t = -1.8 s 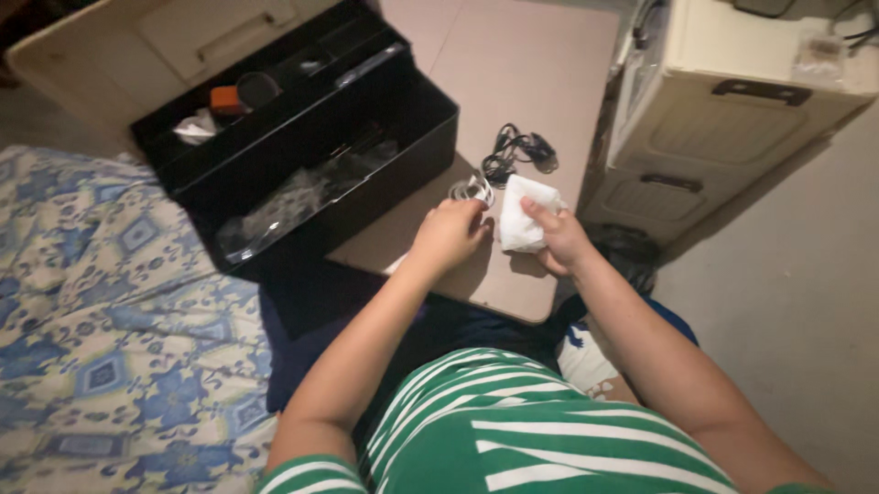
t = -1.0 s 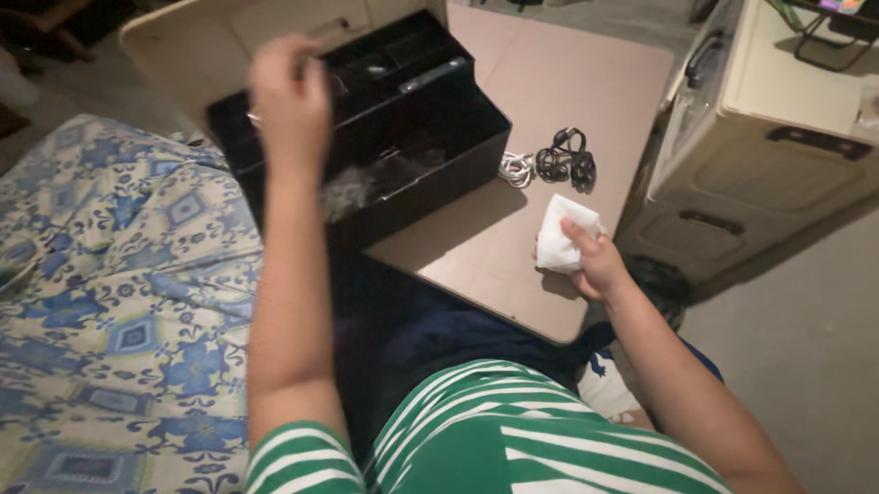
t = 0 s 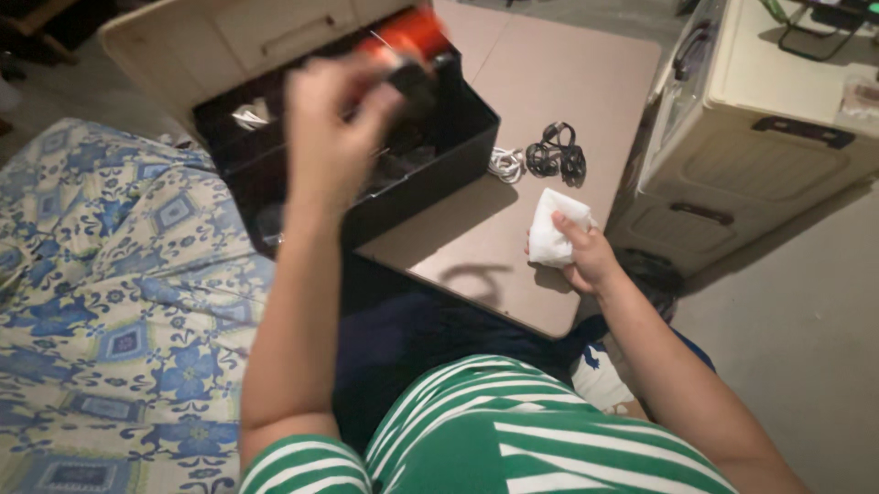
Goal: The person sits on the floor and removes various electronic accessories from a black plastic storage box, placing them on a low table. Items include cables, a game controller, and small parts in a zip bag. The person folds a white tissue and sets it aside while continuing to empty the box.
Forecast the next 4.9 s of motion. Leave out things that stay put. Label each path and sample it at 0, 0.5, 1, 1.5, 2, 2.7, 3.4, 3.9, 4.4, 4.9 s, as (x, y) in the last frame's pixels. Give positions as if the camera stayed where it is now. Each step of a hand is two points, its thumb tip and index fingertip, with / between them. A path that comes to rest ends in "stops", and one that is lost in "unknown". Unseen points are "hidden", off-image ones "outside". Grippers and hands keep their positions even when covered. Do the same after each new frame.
white bundled cable: (507, 165) (507, 165) (507, 165) (505, 120) (509, 113) stops
black bundled cable: (556, 154) (556, 154) (561, 150) (574, 142) stops
watch with orange strap: (408, 58) (528, 179) (533, 173) (535, 137) (545, 137) stops
black cylindrical device with mount: hidden hidden hidden hidden hidden (322, 43) (453, 114) (523, 152) stops
white coiled cable: (251, 115) (251, 115) (251, 115) (251, 115) (251, 115) (251, 115) (251, 115) (251, 115) (251, 109) (481, 133)
left hand: (387, 107)/(375, 84) (516, 186)/(504, 171) (531, 215)/(534, 180) (539, 179)/(529, 136) (338, 58)/(335, 33) (341, 56)/(313, 42) (527, 166)/(531, 149) (457, 144)/(460, 120) (246, 108)/(221, 102) (484, 135)/(479, 117)

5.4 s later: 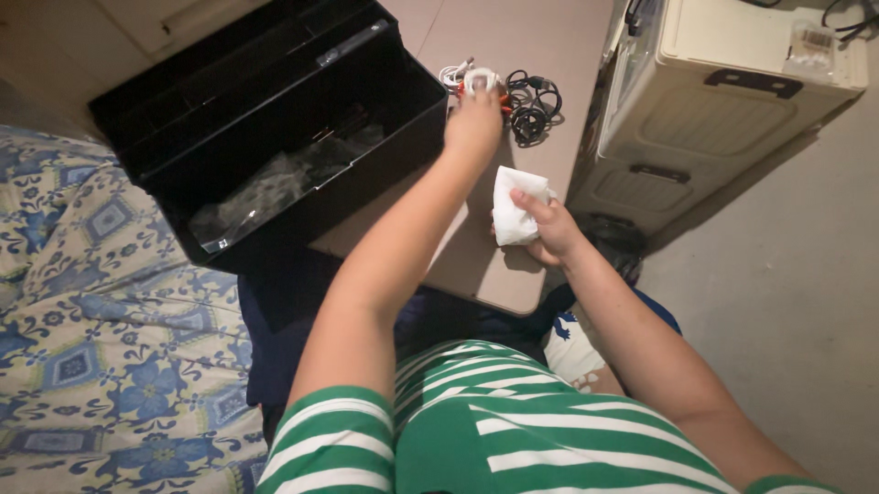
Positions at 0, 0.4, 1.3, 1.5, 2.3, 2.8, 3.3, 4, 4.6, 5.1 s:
slim black power bank: (353, 43) (353, 43) (365, 33) (363, 31) (356, 32) (349, 24) outside (491, 143) (484, 135) (485, 124)
left hand: (486, 115)/(488, 88) (479, 107)/(489, 84) (361, 37)/(335, 43) (364, 35)/(339, 43) (364, 38)/(337, 41) (364, 41)/(329, 26) (364, 15)/outside (493, 159)/(493, 126) (470, 168)/(473, 154) (477, 154)/(478, 137)

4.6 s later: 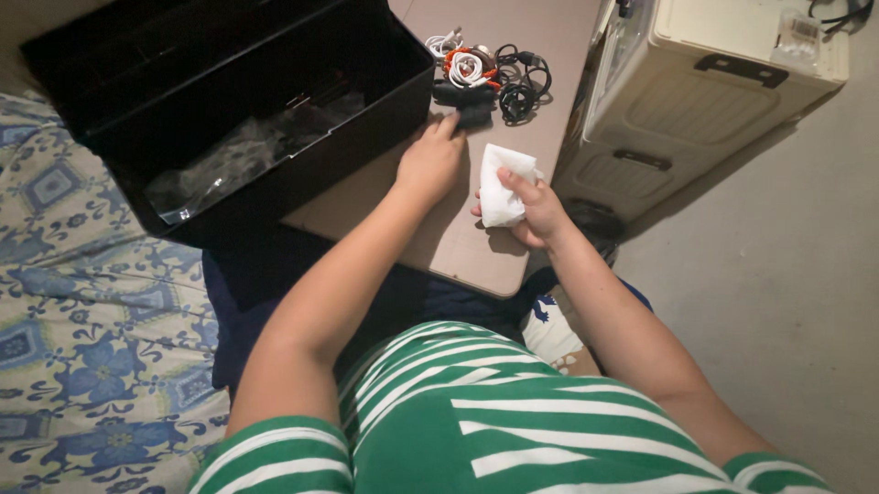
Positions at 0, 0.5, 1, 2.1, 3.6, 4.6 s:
white folded tissue: (504, 185) (503, 189) (498, 184) (484, 185) (488, 182) (516, 157)
zip bag of small white parts: (209, 173) (209, 173) (209, 173) (209, 173) (253, 107) (433, 149)
left hand: (454, 153)/(458, 139) (461, 139)/(462, 122) (420, 89)/(422, 66) (465, 177)/(466, 151) (235, 83)/(221, 40) (422, 103)/(413, 68)
right hand: (504, 170)/(489, 171) (502, 173)/(485, 174) (497, 173)/(484, 172) (484, 190)/(478, 176) (485, 185)/(481, 176) (516, 154)/(509, 148)

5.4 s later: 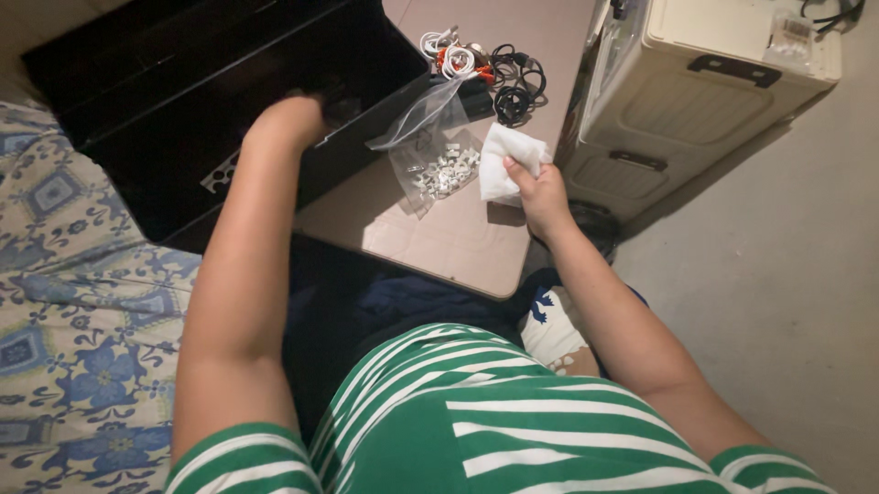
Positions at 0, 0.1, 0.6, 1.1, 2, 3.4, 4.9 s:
zip bag with dark accessory: (338, 114) (339, 117) (339, 115) (331, 105) (390, 193) (362, 198) (362, 198)
wired game controller: (221, 174) (221, 174) (221, 174) (221, 174) (221, 174) (263, 152) (455, 149)
left hand: (335, 122)/(326, 103) (334, 123)/(328, 102) (325, 122)/(322, 109) (321, 115)/(318, 101) (424, 177)/(438, 144) (262, 167)/(256, 163) (459, 167)/(453, 122)

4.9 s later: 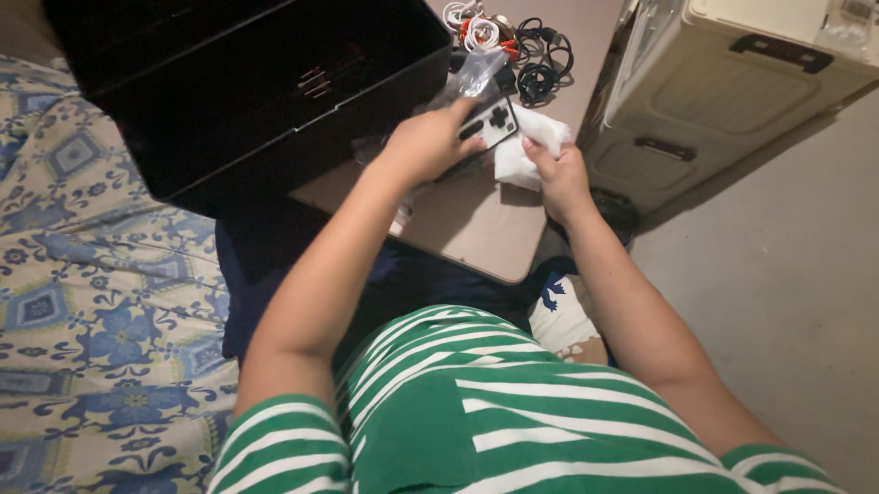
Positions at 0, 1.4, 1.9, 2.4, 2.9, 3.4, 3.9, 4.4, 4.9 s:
white folded tissue: (530, 148) (566, 124) (570, 115) (534, 127) (497, 157) (481, 198) (498, 157) (538, 135) (529, 146)
zip bag with dark accessory: (398, 172) (398, 172) (398, 172) (398, 172) (390, 165) (390, 166) (392, 167) (404, 174) (419, 182)
wired game controller: (488, 126) (496, 151) (529, 163) (525, 154) (522, 147) (519, 141) (522, 108) (535, 106) (535, 106)
left hand: (483, 148)/(478, 100) (465, 192)/(482, 162) (501, 213)/(496, 169) (497, 195)/(486, 153) (482, 212)/(458, 150) (463, 213)/(460, 168) (460, 206)/(458, 166) (431, 180)/(443, 154) (334, 113)/(324, 88)
right hand: (527, 144)/(522, 135) (576, 130)/(554, 124) (572, 126)/(554, 116) (537, 131)/(529, 130) (512, 170)/(500, 151) (506, 212)/(505, 176) (511, 174)/(491, 147) (536, 144)/(531, 134) (528, 151)/(528, 136)

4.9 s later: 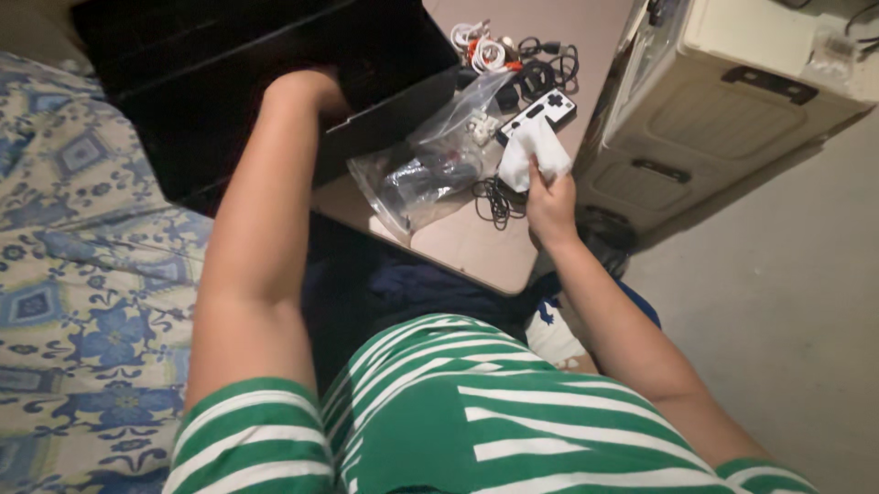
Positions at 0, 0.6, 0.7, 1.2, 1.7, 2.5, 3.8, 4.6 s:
white folded tissue: (533, 155) (529, 154) (528, 152) (535, 150) (555, 136) (549, 92) (566, 145) (527, 133)
black and red screwdriver set: (326, 89) (328, 92) (328, 93) (477, 122) (504, 159) (522, 60) (525, 74) (525, 74)
left hand: (343, 117)/(334, 92) (334, 101)/(325, 88) (333, 110)/(324, 81) (433, 161)/(439, 112) (478, 180)/(481, 138) (344, 70)/(337, 50) (381, 102)/(358, 82) (415, 95)/(411, 50)
right hand: (531, 160)/(532, 146) (527, 157)/(529, 141) (525, 156)/(526, 140) (532, 153)/(531, 142) (548, 167)/(536, 144) (533, 106)/(550, 84) (554, 157)/(573, 130) (521, 152)/(534, 113)

